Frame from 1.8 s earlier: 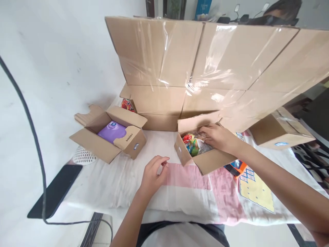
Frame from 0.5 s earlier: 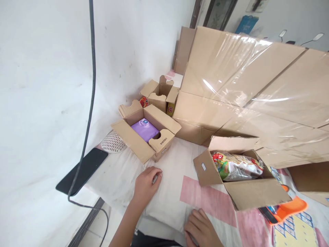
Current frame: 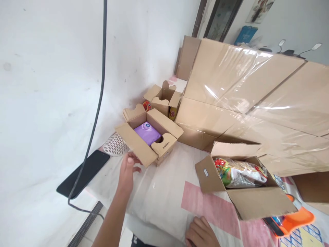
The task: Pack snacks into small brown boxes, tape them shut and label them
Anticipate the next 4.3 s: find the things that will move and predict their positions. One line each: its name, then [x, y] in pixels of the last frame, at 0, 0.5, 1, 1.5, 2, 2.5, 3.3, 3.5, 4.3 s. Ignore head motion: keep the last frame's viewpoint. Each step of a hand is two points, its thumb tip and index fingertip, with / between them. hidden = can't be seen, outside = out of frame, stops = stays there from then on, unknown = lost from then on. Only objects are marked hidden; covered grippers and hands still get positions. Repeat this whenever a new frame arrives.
small brown box with plain flaps: [241, 182] [241, 182] [241, 182] [241, 182] [241, 182] [241, 182] [236, 178] [235, 177] [237, 176]
small brown box with notched flaps: [150, 137] [149, 137] [150, 144] [158, 141] [171, 149] [158, 144] [133, 131] stops
purple snack pack: [148, 132] [148, 132] [148, 141] [151, 143] [101, 113] [121, 133] hidden hidden hidden
left hand: [132, 155]/[139, 155] [136, 144]/[136, 144] [141, 152]/[144, 149] [143, 152]/[146, 151] [160, 162]/[162, 164] [146, 158]/[147, 161] [216, 183]/[209, 168] [215, 176]/[208, 157] [209, 178]/[208, 149]
right hand: [192, 232]/[190, 241] [191, 224]/[188, 234] [144, 137]/[138, 134] [155, 144]/[149, 140] [127, 110]/[101, 99] unknown

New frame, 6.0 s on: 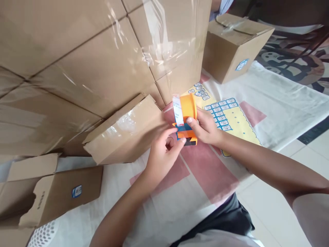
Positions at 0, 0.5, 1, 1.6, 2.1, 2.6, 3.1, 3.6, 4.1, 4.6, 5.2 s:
small brown box with plain flaps: [126, 132] [126, 132] [126, 132] [126, 132] [126, 132] [126, 132] [126, 132] [124, 131] [127, 129] [131, 127] [126, 132]
orange and blue tape dispenser: [185, 118] [179, 118] [188, 111] [187, 112] [187, 112] [190, 108] stops
yellow sheet of blue labels: [234, 123] [234, 123] [234, 123] [234, 123] [234, 123] [234, 123] [234, 123] [234, 123] [234, 123] [234, 123] [230, 132]
strip of clear tape: hidden hidden hidden [189, 135] [172, 133] [158, 129] [125, 102] [121, 113] [123, 114] [131, 121] [128, 122]
left hand: [183, 141]/[180, 133] [179, 137]/[180, 139] [187, 144]/[183, 144] [189, 142]/[188, 146] [172, 137]/[172, 142] [156, 135]/[157, 137] [146, 137]/[141, 123] [129, 138]/[122, 131] [137, 137]/[134, 126] [142, 142]/[137, 128] [157, 151]/[158, 147]
right hand: [186, 119]/[187, 124] [182, 122]/[182, 124] [188, 108]/[190, 117] unknown

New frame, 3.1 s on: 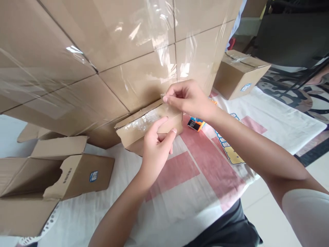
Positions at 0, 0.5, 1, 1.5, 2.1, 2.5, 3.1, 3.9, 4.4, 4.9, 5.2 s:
yellow sheet of blue labels: [231, 145] [231, 145] [231, 145] [231, 145] [237, 141] [235, 172] [209, 179] [203, 174] [189, 155] [200, 159] [209, 181]
strip of clear tape: [163, 99] [150, 110] [150, 112] [154, 118] [151, 119] stops
blue and white label sticker: hidden hidden hidden hidden hidden hidden hidden hidden [219, 167] [219, 168] [224, 174]
left hand: [176, 129]/[169, 119] [160, 128]/[155, 122] [162, 130]/[161, 121] [166, 135]/[162, 124] [183, 141]/[183, 138] [210, 156]/[210, 141] [196, 150]/[201, 144] [189, 145]/[192, 149] [216, 173]/[216, 169] [212, 179]/[205, 174] [199, 150]/[201, 140]
right hand: [159, 101]/[172, 108] [147, 106]/[153, 110] [150, 110]/[153, 111] [164, 99]/[164, 100] [231, 137]/[241, 123] [226, 152]/[219, 160] [202, 153]/[204, 164] [200, 152]/[206, 163] [197, 147]/[205, 158] [197, 148]/[193, 146] [198, 153]/[196, 160]

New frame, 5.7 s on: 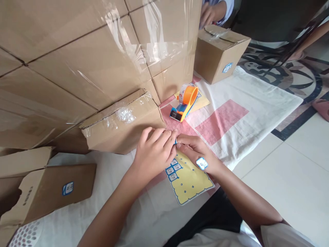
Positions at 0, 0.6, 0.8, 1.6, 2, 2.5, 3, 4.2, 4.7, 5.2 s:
small brown box with plain flaps: [122, 123] [122, 123] [122, 123] [122, 123] [122, 123] [122, 123] [122, 123] [121, 133] [113, 138] [113, 138]
yellow sheet of blue labels: [187, 175] [182, 183] [184, 184] [175, 166] [175, 165] [174, 150] [225, 116] [220, 103] stops
blue and white label sticker: [202, 163] [191, 166] [188, 166] [197, 162] [195, 161] [225, 131] [252, 105] [166, 144] [159, 162] [149, 119]
blue and white label sticker: hidden [193, 149] [199, 153] [207, 146] [207, 148] [208, 147] hidden [175, 128] [187, 141] [171, 114]
blue and white label sticker: hidden hidden hidden hidden hidden [209, 161] [269, 107] [176, 140] [192, 154] [171, 121]
left hand: [172, 143]/[178, 132] [189, 153]/[196, 153] [185, 159]/[185, 154] [171, 145]/[171, 140] [165, 140]/[173, 131] [211, 181]/[206, 163] [160, 143]/[163, 146] [106, 149]/[71, 136] [154, 164]/[163, 162] [103, 151]/[85, 138]
right hand: [175, 146]/[179, 156] [173, 152]/[178, 155] [173, 150]/[178, 155] [173, 146]/[176, 135] [176, 144]/[178, 131] [178, 142]/[178, 130] [228, 93]/[229, 90] [145, 133]/[144, 107] [156, 145]/[157, 148] [151, 126]/[149, 121]

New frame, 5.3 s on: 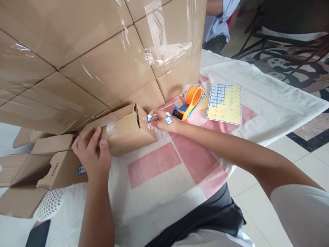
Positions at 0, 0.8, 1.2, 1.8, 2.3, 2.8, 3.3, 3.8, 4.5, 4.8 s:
blue and white label sticker: [168, 114] [169, 123] [160, 159] [130, 161] [105, 163] [143, 168] [153, 163] [202, 105] [209, 110] [215, 106]
blue and white label sticker: [169, 120] [170, 133] [160, 178] [118, 194] [81, 172] [117, 176] hidden hidden [200, 114] [207, 107]
left hand: [107, 141]/[100, 129] [105, 140]/[100, 129] [160, 183]/[161, 181] [113, 199]/[111, 203] [53, 224]/[50, 224] [115, 183]/[112, 178] [145, 172]/[138, 169] [161, 142]/[159, 144] [181, 118]/[181, 121] [186, 123]/[185, 126]
right hand: [151, 125]/[150, 120] [155, 122]/[158, 121] [154, 176]/[157, 174] [106, 192]/[117, 203] [85, 169]/[79, 170] [117, 178]/[113, 179] [139, 172]/[128, 157] [188, 100]/[190, 104] [191, 96]/[192, 102] [195, 91]/[197, 103]

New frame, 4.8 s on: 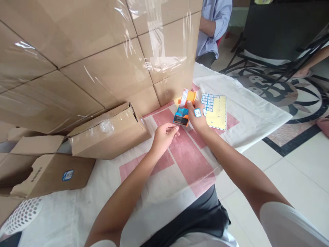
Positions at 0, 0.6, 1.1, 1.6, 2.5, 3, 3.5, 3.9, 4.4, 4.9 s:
orange and blue tape dispenser: [185, 106] [174, 106] [172, 111] [168, 113] [174, 104] [181, 107] [172, 111] [165, 114] [169, 114] [169, 114]
blue and white label sticker: [205, 112] [190, 113] [188, 118] [184, 121] [190, 119] [202, 110] [188, 117] [178, 121] [183, 118] [183, 118]
blue and white label sticker: [197, 113] [181, 116] [180, 122] [176, 125] [181, 122] [196, 110] [182, 120] [171, 127] [175, 122] [175, 122]
left hand: [178, 126]/[178, 129] [179, 128]/[178, 131] [184, 133]/[170, 139] [186, 135]/[183, 142] [166, 119]/[166, 121] [170, 130]/[170, 135] [170, 125]/[171, 128] [189, 140]/[184, 153] [187, 149]/[180, 157] [197, 141]/[189, 153]
right hand: [187, 98]/[189, 109] [175, 100]/[178, 109] [172, 107]/[176, 115] [168, 109]/[172, 116] [173, 105]/[176, 112] [184, 95]/[184, 107] unknown

